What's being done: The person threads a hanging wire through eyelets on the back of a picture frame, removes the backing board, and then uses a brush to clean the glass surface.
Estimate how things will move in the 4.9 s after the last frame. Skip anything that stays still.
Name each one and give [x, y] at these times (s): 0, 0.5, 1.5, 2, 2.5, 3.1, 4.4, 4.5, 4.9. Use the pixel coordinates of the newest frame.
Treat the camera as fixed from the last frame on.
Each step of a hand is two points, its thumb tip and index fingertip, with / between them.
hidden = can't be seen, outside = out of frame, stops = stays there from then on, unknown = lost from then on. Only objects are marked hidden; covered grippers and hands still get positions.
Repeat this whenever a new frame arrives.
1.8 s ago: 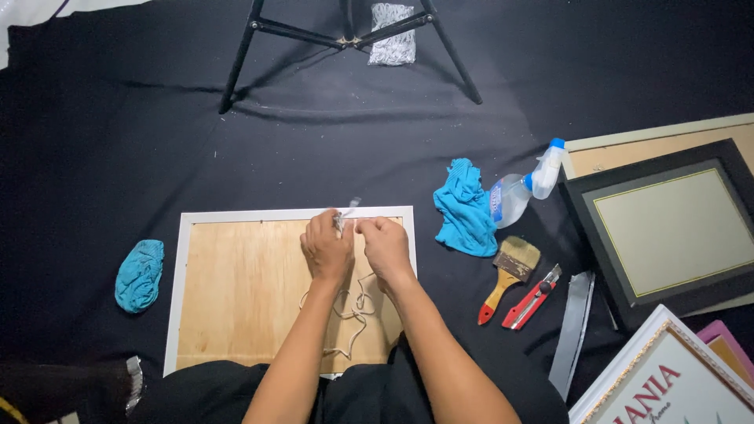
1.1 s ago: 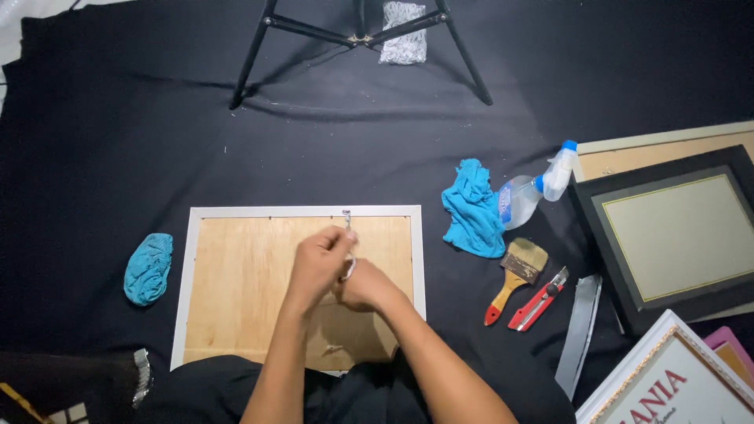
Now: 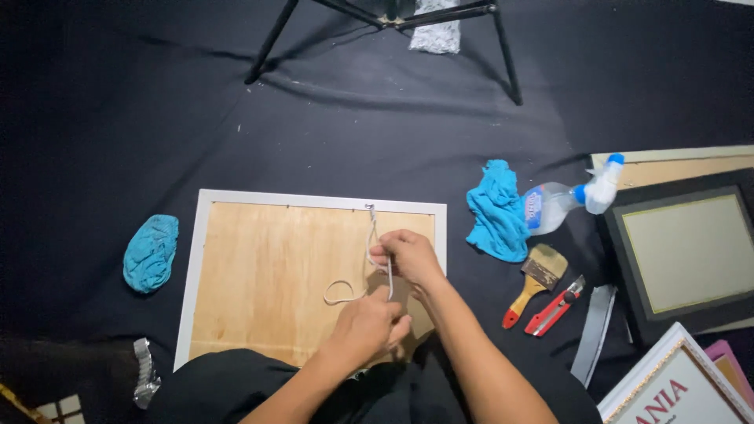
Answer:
white hanging string: [372, 280] [369, 292] [373, 293] [378, 301] [389, 293] [378, 304] [375, 296] [375, 296] [370, 278]
left hand: [407, 319]/[396, 319] [362, 244]/[366, 246] [370, 237]/[371, 236] [384, 265]/[380, 263] [387, 289]/[381, 291] [381, 279]/[384, 277] [365, 243]/[367, 253] [369, 242]/[375, 245] [375, 241]/[375, 240]
right hand: [387, 242]/[382, 243] [368, 257]/[364, 256] [354, 265]/[372, 286] [383, 238]/[383, 244] [395, 233]/[385, 235] [371, 283]/[377, 295] [379, 247]/[373, 251] [373, 251]/[369, 256] [369, 272]/[370, 280]

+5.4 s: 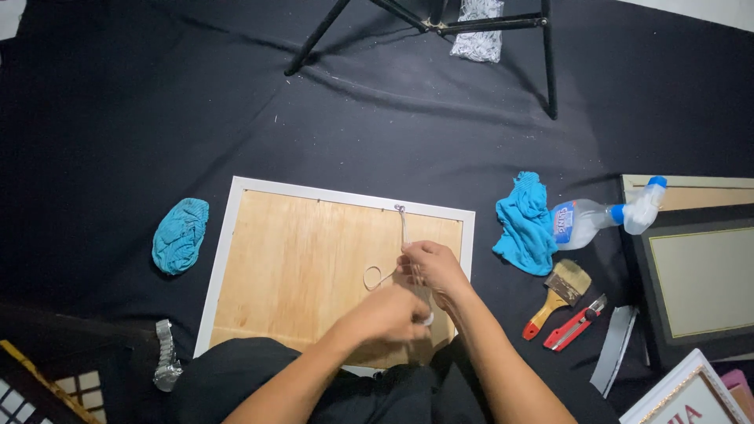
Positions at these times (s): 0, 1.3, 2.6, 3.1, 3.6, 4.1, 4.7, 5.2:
white hanging string: [389, 274] [393, 229] [240, 201] [115, 206] stops
white picture frame with glass: [336, 278] [336, 278] [336, 278] [341, 282] [343, 272] [368, 257] [374, 231] [374, 243]
plywood backing board: [336, 279] [336, 279] [336, 279] [340, 285] [342, 275] [368, 259] [374, 233] [373, 246]
left hand: [421, 331]/[412, 329] [405, 254]/[406, 248] [217, 206]/[213, 212] [229, 253]/[153, 237] [220, 285]/[199, 275] [249, 274]/[223, 262] [260, 264]/[235, 247] [248, 266]/[250, 265]
right hand: [408, 248]/[404, 253] [446, 250]/[434, 204] [433, 242]/[434, 237] [448, 266]/[459, 261] [449, 285]/[472, 279] [470, 256]/[495, 259] [492, 246]/[494, 241] [517, 304]/[511, 276]

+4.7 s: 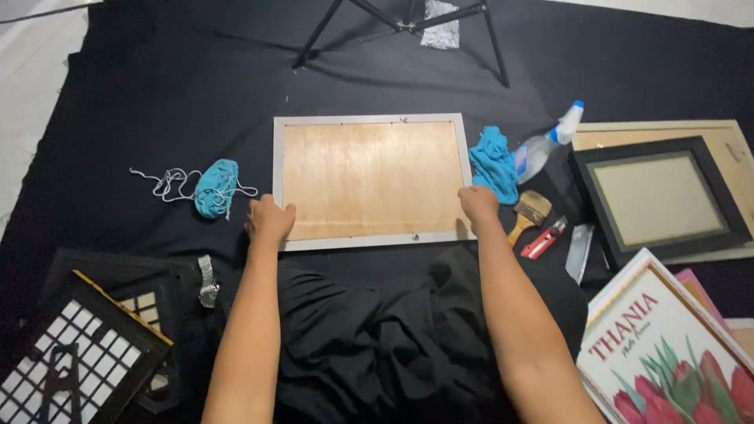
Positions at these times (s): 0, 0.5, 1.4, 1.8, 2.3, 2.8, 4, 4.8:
white picture frame with glass: [371, 180] [371, 176] [385, 167] [386, 173] [376, 180] [371, 186] [367, 185] [365, 199]
plywood backing board: [371, 180] [371, 176] [385, 167] [383, 170] [372, 173] [362, 177] [360, 173] [318, 160]
left hand: [290, 207]/[270, 202] [284, 196]/[283, 207] [310, 181]/[280, 204] [298, 182]/[289, 202] [280, 185]/[287, 205] [275, 192]/[279, 196] [268, 189]/[275, 199] [213, 203]/[219, 205]
right hand: [461, 192]/[464, 192] [462, 172]/[460, 164] [428, 206]/[435, 199] [436, 206]/[442, 200] [443, 197]/[455, 191] [448, 203]/[459, 198] stops

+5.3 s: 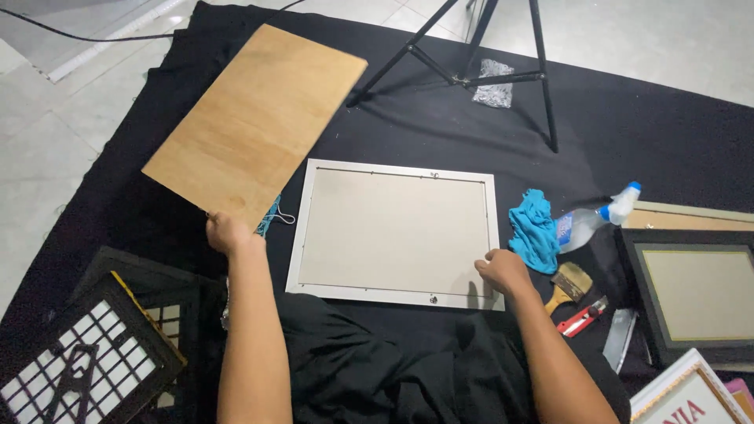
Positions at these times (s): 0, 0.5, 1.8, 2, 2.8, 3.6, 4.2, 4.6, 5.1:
left hand: [215, 202]/[224, 199] [231, 183]/[233, 182] [308, 201]/[288, 203] [312, 201]/[289, 200] [315, 198]/[292, 199] [384, 269]/[380, 253] [358, 255]/[324, 251] [349, 248]/[312, 243] [339, 243]/[305, 240]
right hand: [480, 262]/[488, 260] [470, 250]/[483, 250] [478, 218]/[489, 223] [478, 219]/[488, 222] [487, 200]/[498, 204] [478, 257]/[477, 252] [474, 266]/[489, 262] stops

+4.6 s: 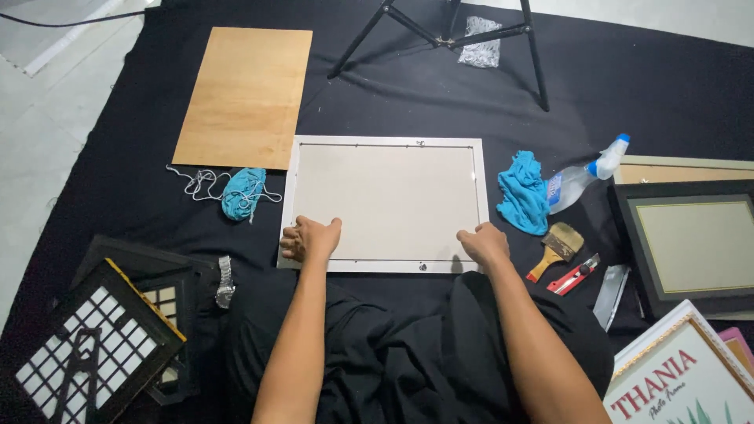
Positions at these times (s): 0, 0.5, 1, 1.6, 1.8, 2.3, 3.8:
off-white paper sheet: [385, 203] [385, 202] [384, 206] [382, 203] [360, 185] [213, 127] [229, 118]
left hand: [334, 222]/[299, 220] [325, 219]/[292, 218] [325, 221]/[294, 221] [308, 211]/[305, 207] [281, 207]/[280, 201] [223, 202]/[213, 197] [294, 197]/[264, 199]
right hand: [465, 236]/[480, 232] [464, 237]/[477, 233] [462, 241]/[476, 236] [462, 240]/[476, 236] [462, 241]/[476, 236] [457, 242]/[471, 237] [506, 250]/[550, 250]

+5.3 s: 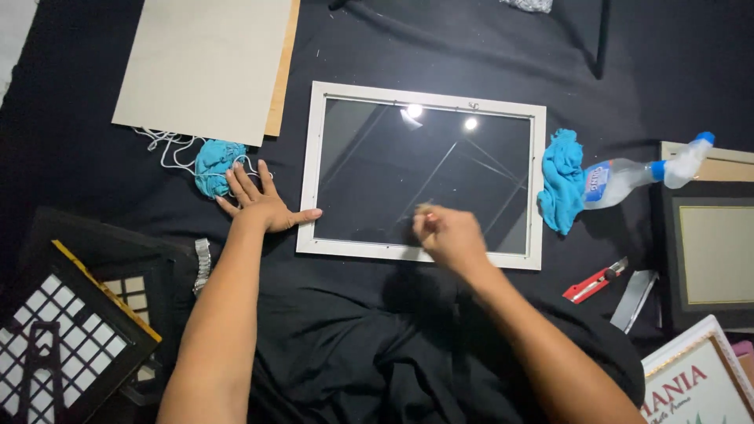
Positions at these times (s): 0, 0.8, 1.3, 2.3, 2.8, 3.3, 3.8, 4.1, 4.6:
paintbrush with red-tipped handle: [425, 216] [443, 207] [410, 210] [388, 221] [448, 219] [475, 218] [390, 221] [496, 168] [375, 164]
right hand: [425, 220]/[426, 220] [442, 211]/[442, 218] [414, 221]/[412, 214] [410, 220]/[405, 214] [467, 208]/[465, 212] [492, 210]/[487, 211] [414, 225]/[408, 215] [493, 183]/[492, 178] [389, 179]/[384, 175]

